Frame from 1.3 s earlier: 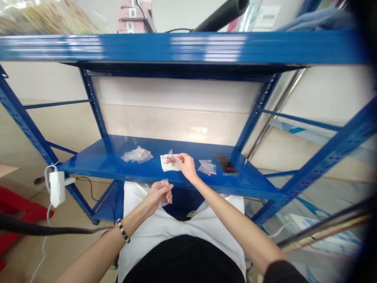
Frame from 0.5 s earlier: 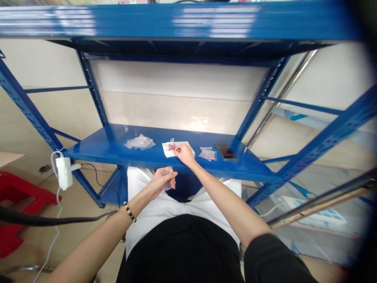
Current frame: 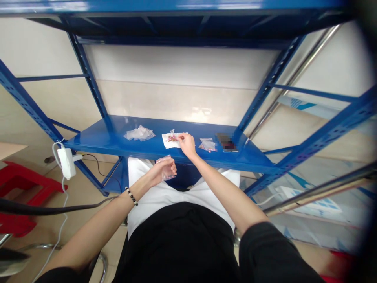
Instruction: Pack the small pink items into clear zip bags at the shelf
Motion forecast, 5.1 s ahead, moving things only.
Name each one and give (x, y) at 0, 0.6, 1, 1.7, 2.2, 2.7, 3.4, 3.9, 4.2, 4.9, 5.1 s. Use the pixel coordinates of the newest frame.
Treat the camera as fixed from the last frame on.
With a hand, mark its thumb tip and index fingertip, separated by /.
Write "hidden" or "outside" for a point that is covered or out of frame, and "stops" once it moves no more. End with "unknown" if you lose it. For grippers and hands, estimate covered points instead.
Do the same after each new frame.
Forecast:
small clear zip bag: (167, 170) (173, 169) (178, 179) (187, 173) (180, 175) (180, 176) (183, 173) (183, 181) stops
left hand: (175, 160)/(172, 165) (184, 173)/(177, 174) (188, 183)/(184, 184) (189, 178)/(192, 183) (182, 165)/(181, 169) (183, 165)/(182, 168) (183, 163)/(183, 166) (187, 169)/(185, 172) (186, 167)/(185, 170) (185, 171)/(184, 174) (185, 167)/(184, 171)
right hand: (178, 137)/(177, 139) (175, 150)/(173, 148) (181, 171)/(179, 174) (193, 163)/(193, 165) (189, 166)/(187, 162) (187, 168)/(187, 172) (190, 165)/(193, 170) (187, 170)/(187, 175) (186, 169)/(188, 174) (185, 172)/(185, 175) (186, 169)/(186, 172)

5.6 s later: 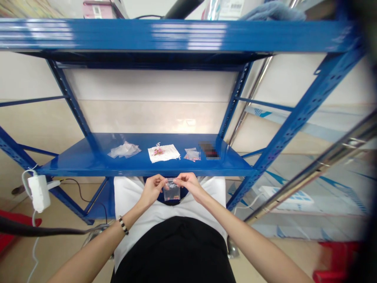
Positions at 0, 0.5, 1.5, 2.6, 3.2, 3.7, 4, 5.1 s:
small clear zip bag: (172, 190) (185, 174) (192, 153) stops
small clear zip bag: hidden hidden hidden (113, 151) (161, 196) (168, 191) hidden hidden
left hand: (168, 179)/(167, 183) (166, 178)/(169, 179) (160, 182)/(165, 182) unknown
right hand: (174, 180)/(177, 183) (186, 162)/(187, 164) (144, 151)/(143, 151) (121, 152)/(121, 153) (170, 191)/(170, 194) (171, 191)/(168, 192) (169, 191)/(166, 193) (168, 204)/(159, 199)

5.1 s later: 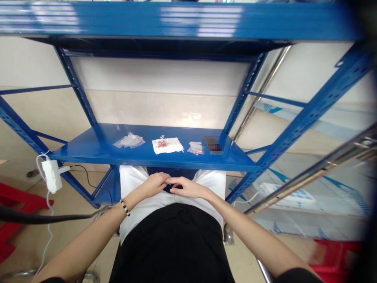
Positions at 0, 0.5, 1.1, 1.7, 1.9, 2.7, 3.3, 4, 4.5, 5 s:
left hand: (167, 183)/(171, 183) (173, 192)/(175, 189) (173, 188)/(174, 186) (174, 191)/(174, 188) (173, 194)/(172, 190) (173, 190)/(173, 187) (168, 183)/(168, 183) (167, 161)/(160, 166) (168, 164)/(163, 169) (165, 159)/(159, 164)
right hand: (171, 192)/(162, 187) (169, 199)/(167, 196) (170, 195)/(167, 194) (169, 197)/(166, 197) (169, 201)/(167, 202) (170, 196)/(169, 198) (170, 193)/(165, 191) (179, 165)/(175, 169) (172, 139)/(169, 140) (171, 141)/(169, 143)

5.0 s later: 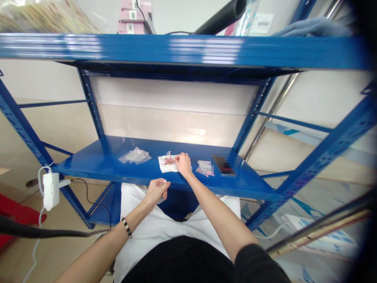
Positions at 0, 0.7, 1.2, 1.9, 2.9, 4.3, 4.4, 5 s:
small clear zip bag: (161, 193) (170, 194) (168, 207) (160, 195) (165, 188) (167, 202) stops
left hand: (172, 181)/(165, 185) (179, 198)/(175, 199) (180, 195)/(174, 198) (169, 181)/(162, 185) (174, 192)/(169, 193) (174, 187)/(166, 192) (175, 186)/(169, 191) (176, 187)/(169, 190)
right hand: (177, 158)/(176, 160) (174, 188)/(174, 189) (182, 189)/(181, 191) (177, 158)/(175, 159) (173, 184)/(172, 185) (185, 177)/(184, 179) (184, 169)/(183, 171) (173, 158)/(173, 160)

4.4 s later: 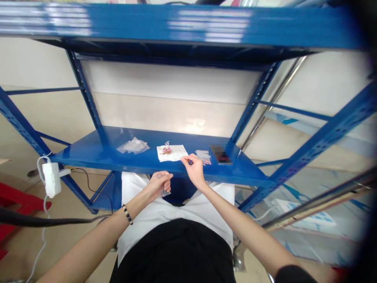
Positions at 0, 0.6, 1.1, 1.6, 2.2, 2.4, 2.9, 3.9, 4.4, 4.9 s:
small clear zip bag: (166, 187) (164, 187) (165, 191) (163, 189) (173, 191) (173, 195) (168, 193) (163, 185) (164, 186) (165, 182)
left hand: (174, 174)/(167, 178) (174, 175)/(168, 178) (175, 178)/(169, 183) (175, 179)/(168, 183) (179, 198)/(173, 198) (180, 201)/(174, 202) (178, 182)/(171, 187) (170, 169)/(170, 177) (175, 175)/(169, 179) (179, 184)/(171, 185)
right hand: (182, 158)/(181, 160) (172, 148)/(171, 150) (170, 152)/(170, 152) (173, 151)/(173, 154) (175, 188)/(175, 195) (174, 191)/(175, 197) (181, 181)/(177, 184) (175, 147)/(175, 144) (174, 150)/(172, 151) (176, 149)/(175, 151)

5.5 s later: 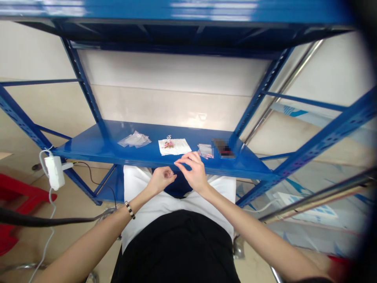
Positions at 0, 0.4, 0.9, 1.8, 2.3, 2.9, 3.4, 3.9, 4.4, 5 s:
small clear zip bag: (168, 175) (175, 183) (172, 187) (160, 174) (161, 173) (171, 177) (172, 178) (167, 173) (169, 175) (168, 178)
left hand: (176, 176)/(171, 178) (179, 187)/(175, 189) (177, 175)/(174, 180) (164, 159)/(165, 165) (166, 160)/(162, 166) (179, 182)/(174, 183) (180, 181)/(177, 182) (180, 173)/(172, 177) (182, 176)/(174, 179) (182, 178)/(174, 181)
right hand: (176, 162)/(175, 163) (176, 182)/(174, 184) (181, 179)/(175, 176) (176, 142)/(174, 142) (174, 143)/(174, 144) (172, 168)/(171, 169) (175, 174)/(173, 176) (177, 142)/(174, 142) (172, 146)/(172, 145) (178, 142)/(176, 141)

